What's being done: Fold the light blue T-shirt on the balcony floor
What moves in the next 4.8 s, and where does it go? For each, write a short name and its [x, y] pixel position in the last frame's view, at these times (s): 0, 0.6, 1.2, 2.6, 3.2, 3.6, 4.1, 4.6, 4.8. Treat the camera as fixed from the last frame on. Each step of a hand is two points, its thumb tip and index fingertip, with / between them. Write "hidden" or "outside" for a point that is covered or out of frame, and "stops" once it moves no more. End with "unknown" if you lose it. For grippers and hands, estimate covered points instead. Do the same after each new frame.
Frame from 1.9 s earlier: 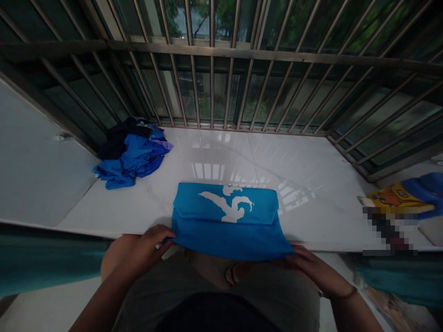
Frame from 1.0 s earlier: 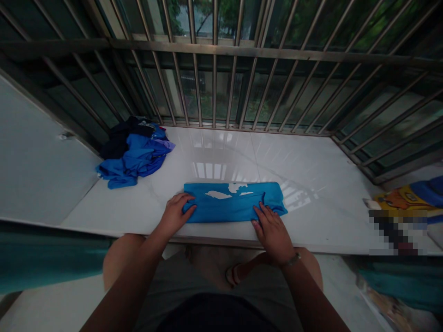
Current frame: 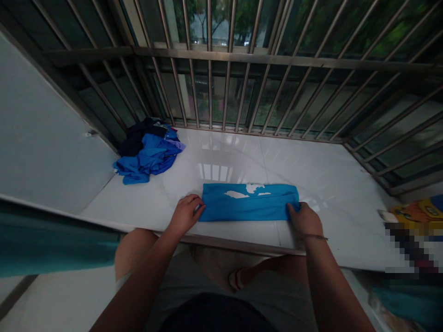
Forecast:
light blue T-shirt with white print: [249, 202] [232, 202] [229, 202] stops
right hand: [288, 204]/[296, 206] [248, 202]/[250, 202] [219, 212]/[217, 211] [217, 226]/[214, 212] stops

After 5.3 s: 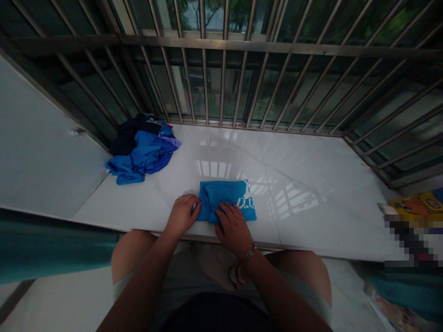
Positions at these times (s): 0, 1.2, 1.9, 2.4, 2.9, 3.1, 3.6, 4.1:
light blue T-shirt with white print: [227, 200] [226, 200] [227, 200] [226, 199] [222, 203] [220, 205] [219, 217] [227, 232]
left hand: [199, 203]/[199, 205] [199, 203]/[199, 205] [199, 203]/[199, 205] [204, 213]/[204, 208] [212, 226]/[213, 210] [217, 234]/[224, 218] [203, 240]/[217, 235] [199, 241]/[216, 233]
right hand: [219, 225]/[214, 211] [219, 225]/[214, 212] [219, 225]/[214, 212] [220, 222]/[214, 215] [222, 223]/[218, 220] [219, 227]/[217, 226] [228, 245]/[221, 234] [250, 235]/[239, 225]

